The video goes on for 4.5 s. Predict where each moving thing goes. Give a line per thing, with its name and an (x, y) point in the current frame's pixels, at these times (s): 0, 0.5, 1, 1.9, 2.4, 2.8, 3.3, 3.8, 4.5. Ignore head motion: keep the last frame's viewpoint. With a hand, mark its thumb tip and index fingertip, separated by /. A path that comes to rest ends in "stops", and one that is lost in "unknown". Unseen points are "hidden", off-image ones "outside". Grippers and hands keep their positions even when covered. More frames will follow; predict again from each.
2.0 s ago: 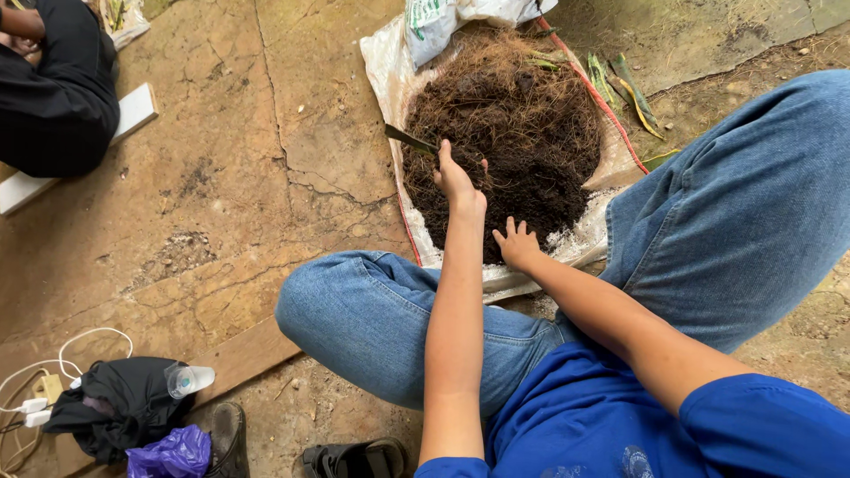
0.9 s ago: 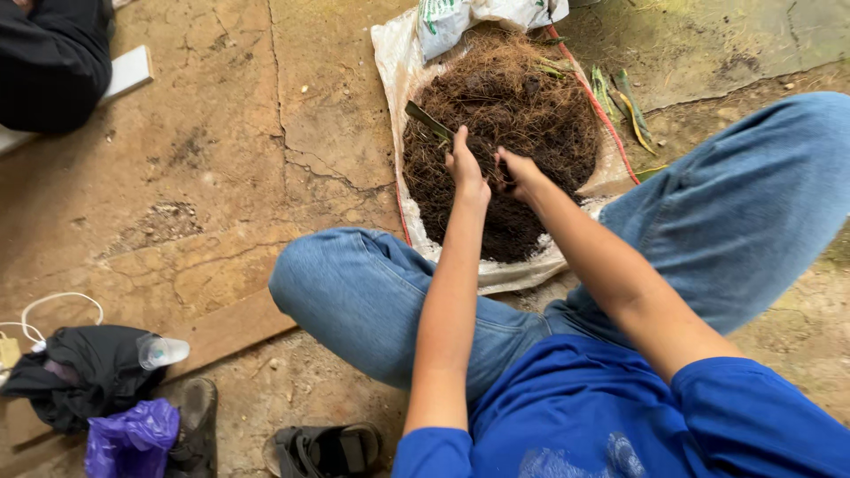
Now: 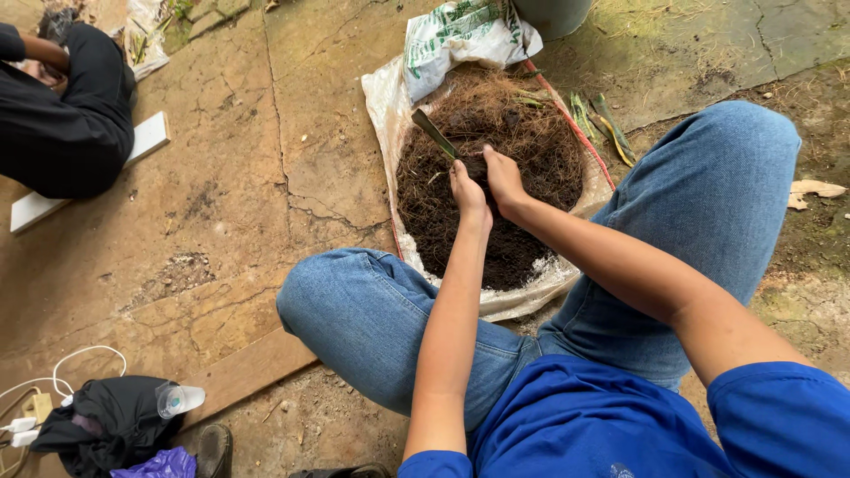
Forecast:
snake plant cutting with soil ball: (465, 163) (486, 155) (465, 166) (450, 176) (457, 168) (475, 164) (481, 165) (465, 171) (460, 169)
left hand: (455, 162)/(468, 160) (465, 153)/(495, 159) (443, 159)/(476, 166) (432, 169)/(452, 168) (445, 157)/(464, 174) (473, 155)/(467, 157) (463, 156)/(471, 158) (459, 156)/(465, 167) (452, 158)/(441, 181)
right hand: (487, 146)/(473, 162) (484, 155)/(489, 166) (474, 158)/(467, 169) (459, 173)/(457, 159) (486, 153)/(475, 162) (482, 150)/(471, 169) (475, 157)/(474, 176) (473, 157)/(464, 167) (488, 156)/(475, 169)

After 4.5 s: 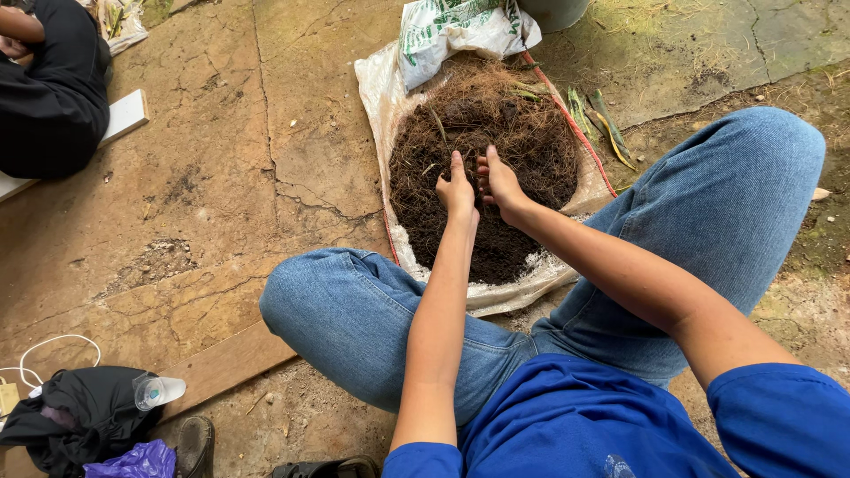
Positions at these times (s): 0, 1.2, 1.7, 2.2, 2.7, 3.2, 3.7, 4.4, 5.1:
snake plant cutting with soil ball: (462, 163) (458, 170) (457, 173) (460, 173) (457, 183) (461, 185) (454, 181) (452, 167) (466, 162)
left hand: (455, 151)/(441, 175) (444, 169)/(462, 168) (447, 164)/(461, 172) (444, 161)/(458, 169) (437, 171)/(449, 174) (449, 176)/(447, 188) (444, 171)/(442, 184) (441, 159)/(440, 169) (449, 153)/(466, 153)
right hand: (492, 150)/(477, 164) (474, 185)/(472, 162) (471, 193)/(461, 169) (479, 203)/(465, 188) (497, 183)/(497, 174) (472, 251)/(481, 221) (477, 191)/(483, 184) (486, 120)/(494, 136) (494, 129)/(485, 150)

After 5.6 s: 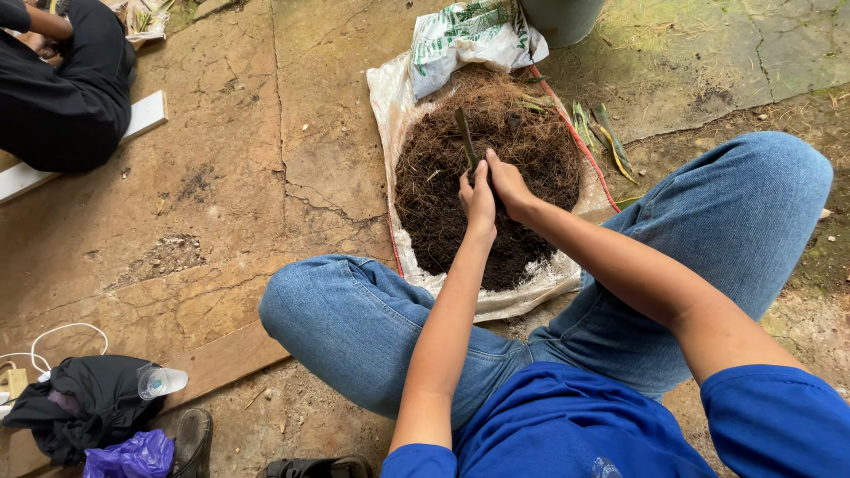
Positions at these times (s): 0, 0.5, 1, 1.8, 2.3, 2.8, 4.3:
snake plant cutting with soil ball: (481, 171) (474, 169) (478, 171) (496, 163) (475, 171) (464, 166) (480, 183)
left hand: (482, 164)/(479, 168) (470, 163)/(456, 177) (472, 159)/(471, 160) (469, 153)/(491, 153) (452, 156)/(477, 160) (450, 149)/(471, 167) (462, 164)/(466, 180)
right hand: (491, 151)/(479, 177) (479, 159)/(480, 148) (484, 152)/(461, 159) (482, 160)/(496, 159) (482, 165)/(476, 154) (473, 178)/(468, 166) (485, 232)/(490, 215)

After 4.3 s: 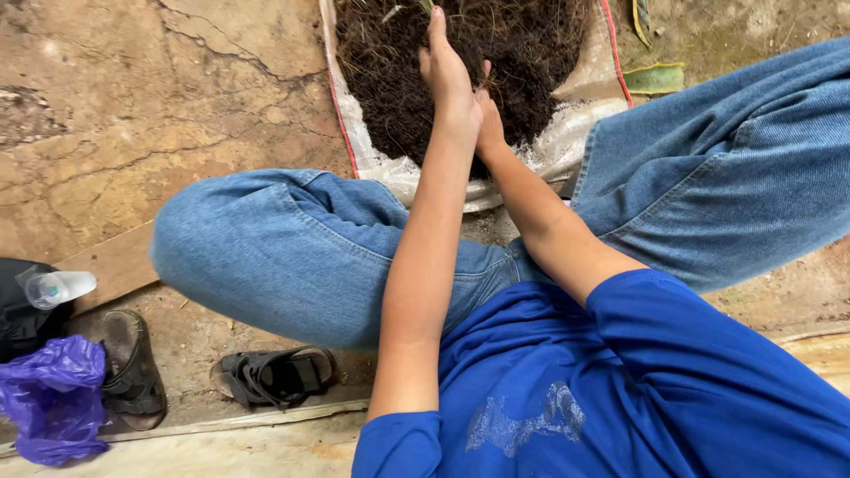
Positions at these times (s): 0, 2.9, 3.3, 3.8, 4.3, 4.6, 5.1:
snake plant cutting with soil ball: (460, 50) (499, 61) (494, 24) (467, 35) (473, 40) stops
left hand: (437, 20)/(438, 39) (500, 26)/(474, 25) (499, 7)/(474, 13) (451, 14)/(469, 29) (439, 9)/(469, 12) (435, 12)/(469, 11) (433, 28)/(464, 30)
right hand: (456, 110)/(464, 85) outside/(524, 10) (529, 1)/(483, 14) (498, 51)/(484, 32) (489, 77)/(486, 56) (485, 86)/(482, 55) (505, 70)/(506, 36)

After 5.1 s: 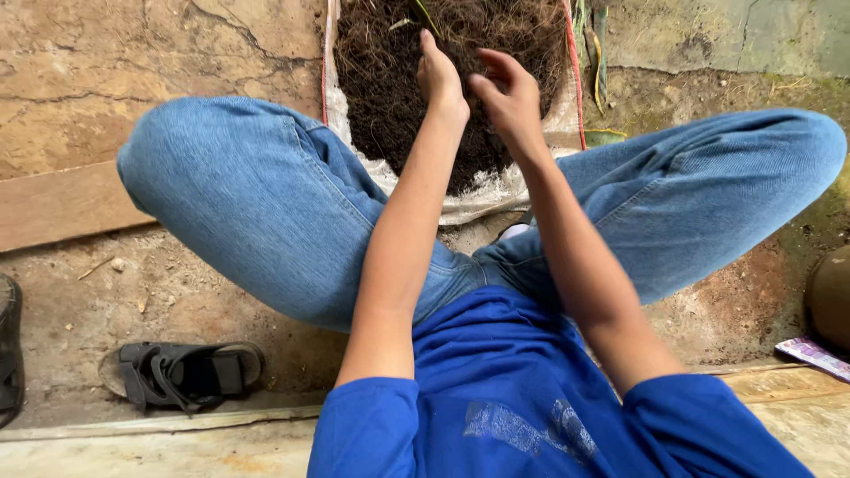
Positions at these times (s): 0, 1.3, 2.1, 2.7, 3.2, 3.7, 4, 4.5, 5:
snake plant cutting with soil ball: (454, 56) (457, 72) (460, 66) (473, 48) (465, 55) (477, 58) (463, 55) (455, 58) (442, 63)
left hand: (423, 31)/(447, 46) (436, 52)/(451, 61) (445, 45)/(466, 50) (469, 33)/(473, 44) (452, 34)/(449, 45) (459, 42)/(469, 54) (448, 37)/(462, 55) (453, 36)/(453, 42) (433, 35)/(436, 52)
right hand: (477, 82)/(484, 55) (462, 85)/(461, 97) (516, 17)/(497, 42) (489, 45)/(471, 40) (461, 53)/(466, 40) (467, 56)/(473, 55) (472, 50)/(468, 45) (489, 43)/(485, 14) (481, 48)/(474, 33)

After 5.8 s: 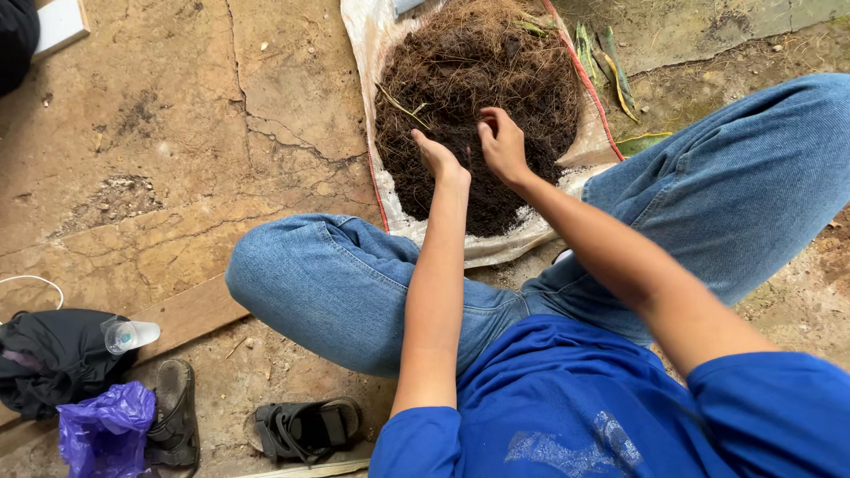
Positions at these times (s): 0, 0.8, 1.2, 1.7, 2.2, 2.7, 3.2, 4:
snake plant cutting with soil ball: (446, 141) (444, 149) (453, 128) (461, 129) (461, 125) (468, 121) stops
left hand: (410, 133)/(430, 138) (415, 141)/(432, 137) (422, 118)/(445, 107) (431, 116)/(460, 111) (434, 117)/(467, 110) (439, 116)/(474, 101) (454, 118)/(475, 108) (443, 106)/(462, 103)
right hand: (480, 131)/(483, 117) (460, 169)/(466, 161) (485, 45)/(495, 74) (479, 64)/(485, 94) (464, 73)/(476, 97) (479, 72)/(469, 96) (474, 131)/(462, 90) (489, 77)/(465, 97)

